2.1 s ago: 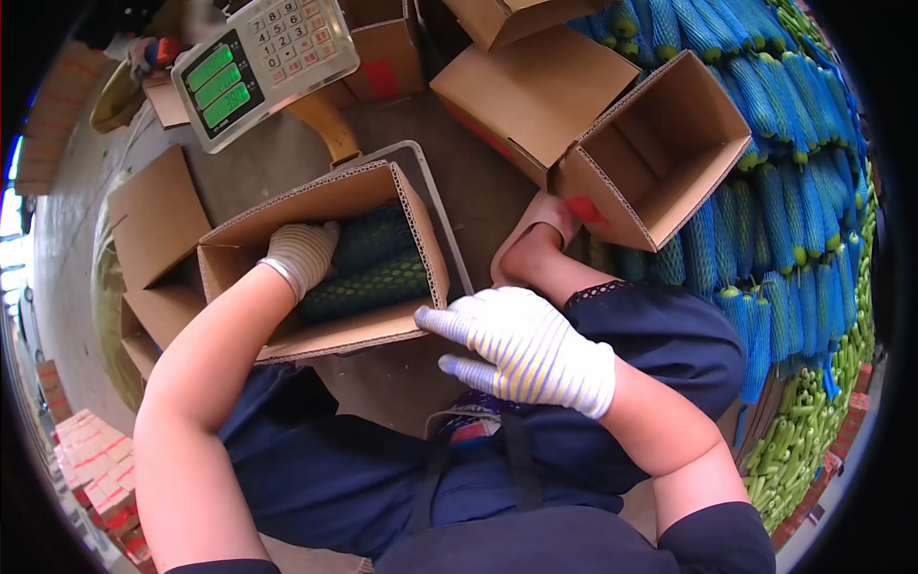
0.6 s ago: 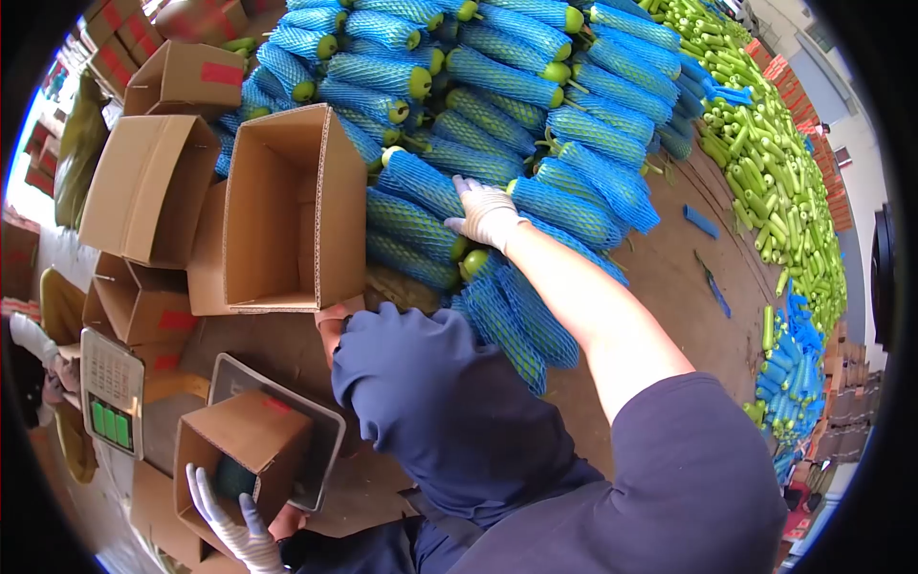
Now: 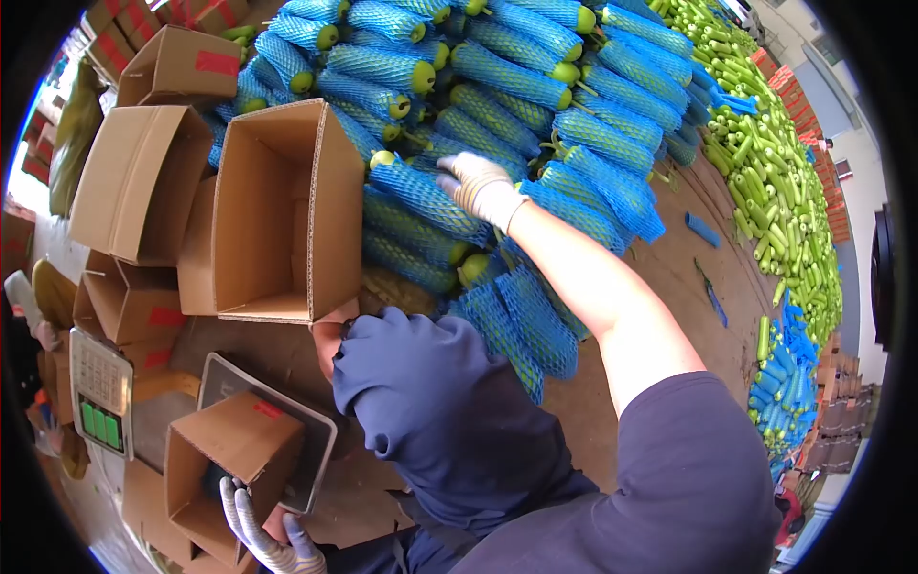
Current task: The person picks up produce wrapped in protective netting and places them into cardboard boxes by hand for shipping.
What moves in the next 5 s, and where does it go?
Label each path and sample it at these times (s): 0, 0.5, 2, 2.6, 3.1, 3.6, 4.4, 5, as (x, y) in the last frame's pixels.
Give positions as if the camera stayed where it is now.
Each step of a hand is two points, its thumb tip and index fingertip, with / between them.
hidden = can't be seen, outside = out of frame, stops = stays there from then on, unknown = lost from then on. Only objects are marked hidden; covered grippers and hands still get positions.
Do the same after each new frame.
green gourd in blue netting: hidden hidden (502, 68) (502, 68) (384, 19) (312, 122) (234, 502) (238, 493)
left hand: (282, 519)/(232, 491) (281, 500)/(238, 476) (268, 474)/(222, 444) (269, 447)/(240, 420) (177, 431)/(164, 413) (202, 515)/(177, 492) outside/(226, 554) (234, 529)/(203, 500)
right hand: (439, 183)/(441, 164) (482, 194)/(495, 161) (534, 96)/(542, 65) (479, 75)/(492, 43) (388, 38)/(407, 5) (435, 78)/(406, 93) (247, 481)/(230, 476) (572, 238)/(579, 199)

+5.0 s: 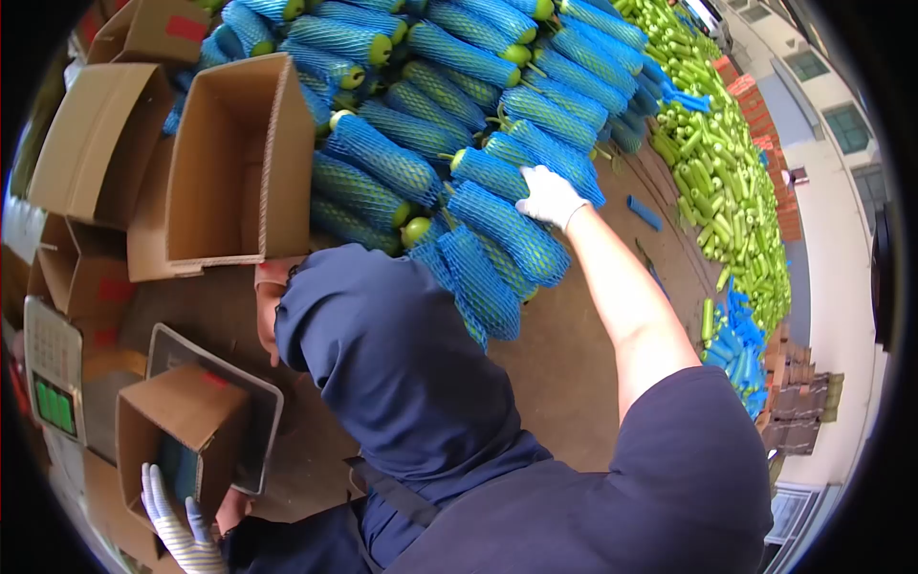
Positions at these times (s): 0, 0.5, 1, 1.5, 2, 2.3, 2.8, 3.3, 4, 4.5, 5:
open cardboard box: (184, 442) (184, 442) (167, 460) (144, 507) (158, 468) (154, 476) (185, 558) (169, 545) (154, 541) stops
open cardboard box with red tape: (240, 161) (240, 161) (240, 161) (240, 161) (240, 161) (240, 161) (240, 161) (217, 175) (152, 389) (177, 434) (177, 434)
green gourd in blue netting: (502, 179) (522, 170) (192, 340) (177, 389) (177, 389) (177, 389) (177, 389) (177, 389) (177, 389) hidden hidden
left hand: (183, 498)/(149, 467) (184, 507)/(142, 473) (207, 529)/(181, 509) (149, 556)/(119, 540) (153, 517)/(167, 512) (174, 533)/(186, 530) outside/(233, 570) (192, 559)/(186, 542) outside outside (278, 559)/(210, 513)
right hand: (516, 196)/(523, 162) (517, 178)/(512, 158) (143, 490)/(116, 420) (144, 443)/(118, 418) (190, 443)/(197, 384) (161, 424)/(173, 416) outside (221, 257)/(174, 222) (201, 517)/(196, 507) (247, 543)/(215, 522) (508, 245)/(527, 196)

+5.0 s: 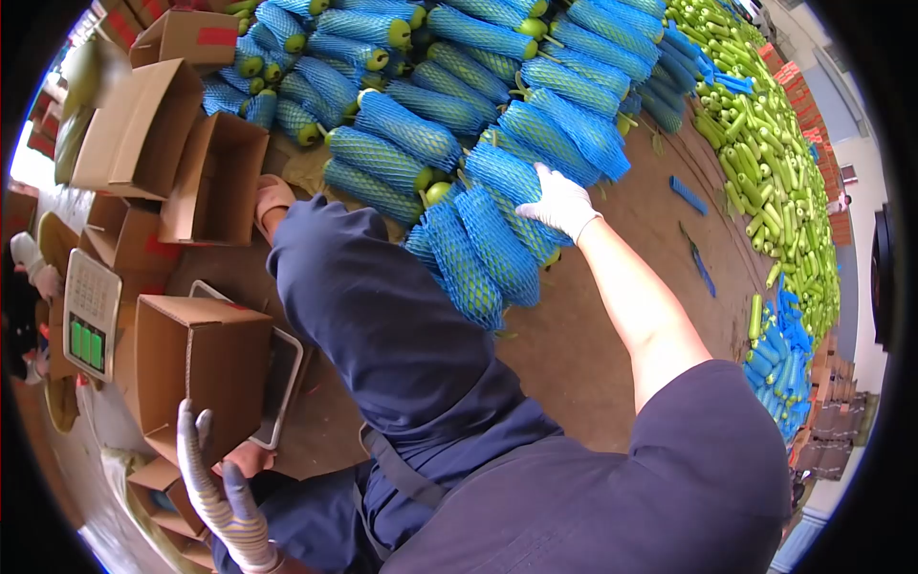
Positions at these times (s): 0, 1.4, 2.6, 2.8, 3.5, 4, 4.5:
green gourd in blue netting: (409, 129) (386, 119) (228, 363) (254, 376) hidden hidden hidden
green gourd in blue netting: (380, 158) (380, 158) (356, 149) (355, 153) (305, 164) (335, 180) (304, 199)
green gourd in blue netting: (438, 108) (438, 108) (438, 108) (438, 108) (438, 108) (438, 108) (400, 131)
left hand: (224, 465)/(184, 416) (198, 315)/(205, 288) (240, 388)/(223, 366) (263, 383)/(249, 366) (256, 347)/(253, 333) unknown
right hand: (520, 213)/(541, 165) (377, 120)/(391, 123) (382, 173)/(383, 122) (375, 176)/(382, 129) (343, 147)/(330, 168) (349, 180)/(358, 148) (397, 149)/(404, 113)

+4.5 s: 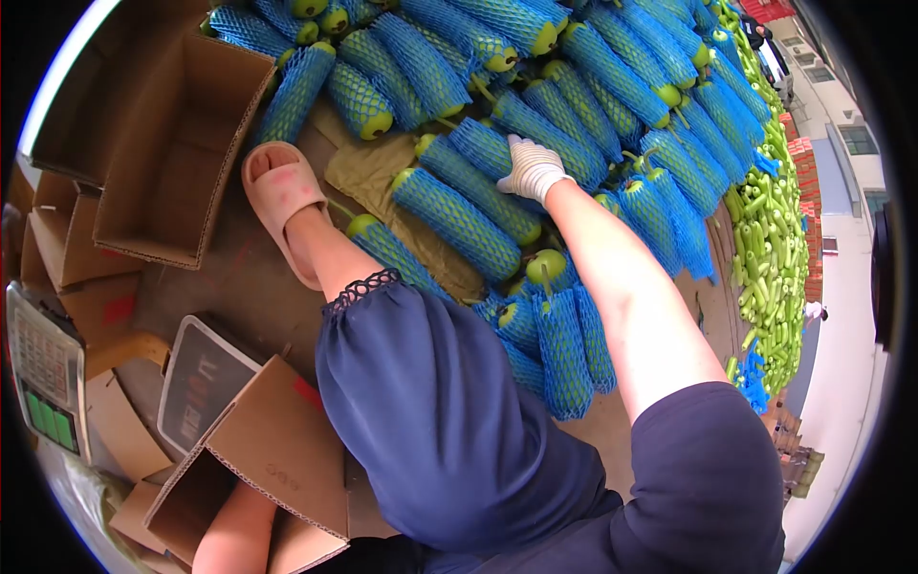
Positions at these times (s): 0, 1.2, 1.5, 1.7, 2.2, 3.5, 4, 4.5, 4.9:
open cardboard box with red tape: (255, 474) (241, 490) (249, 479) stops
green gourd in blue netting: (495, 155) (236, 513) (251, 466) (251, 466) (246, 475) (287, 566) hidden hidden hidden
green gourd in blue netting: (456, 222) (456, 222) (456, 222) (456, 222) (456, 222) (285, 372) (464, 219) (451, 251) (451, 251)
right hand: (501, 185)/(513, 138) (238, 552)/(211, 532) (352, 565)/(309, 499) (526, 328)/(518, 278) (520, 205)/(525, 173) outside/(280, 452) (468, 223)/(477, 173) (530, 183)/(546, 149) (547, 194)/(556, 165)

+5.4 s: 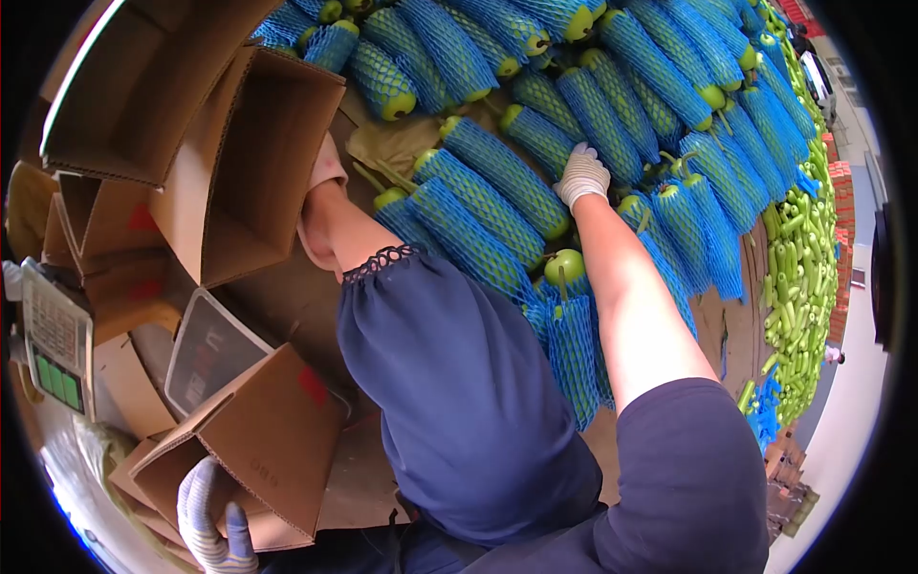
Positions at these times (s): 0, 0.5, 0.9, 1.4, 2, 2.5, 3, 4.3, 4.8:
green gourd in blue netting: (552, 148) (569, 218) hidden outside (182, 530) (236, 521) (251, 478) (246, 495) (246, 495)
left hand: (230, 508)/(203, 467) outside/(202, 560) unknown
right hand: (558, 187)/(583, 147) (621, 226)/(569, 207) unknown

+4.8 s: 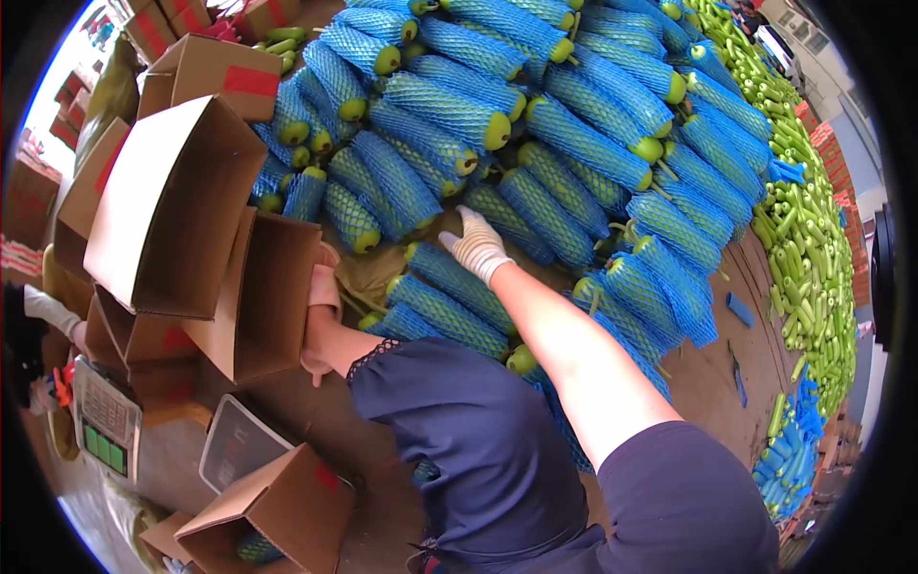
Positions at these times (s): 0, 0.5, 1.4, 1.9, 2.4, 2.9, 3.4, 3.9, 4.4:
open cardboard box with red tape: (270, 519) (270, 519) (270, 519) (272, 519) (263, 505) (256, 511) (260, 494) (263, 497) (231, 516)
green gourd in blue netting: (445, 110) (444, 110) (462, 273) outside (219, 530) (211, 561) (213, 535) (225, 568) (225, 568)
left hand: (192, 573)/(169, 557) (174, 570)/(158, 554) (170, 572)/(149, 553) (203, 561)/(179, 537) outside/(205, 552) outside/(189, 550) (209, 554)/(211, 551) (207, 545)/(212, 543) (181, 551)/(179, 547)
right hand: (442, 234)/(462, 202) (468, 115)/(505, 102) (522, 230)/(442, 246) outside/(169, 537) (253, 553)/(209, 522) outside/(229, 564) (223, 545)/(215, 531) (210, 563)/(200, 541) (275, 568)/(284, 555)

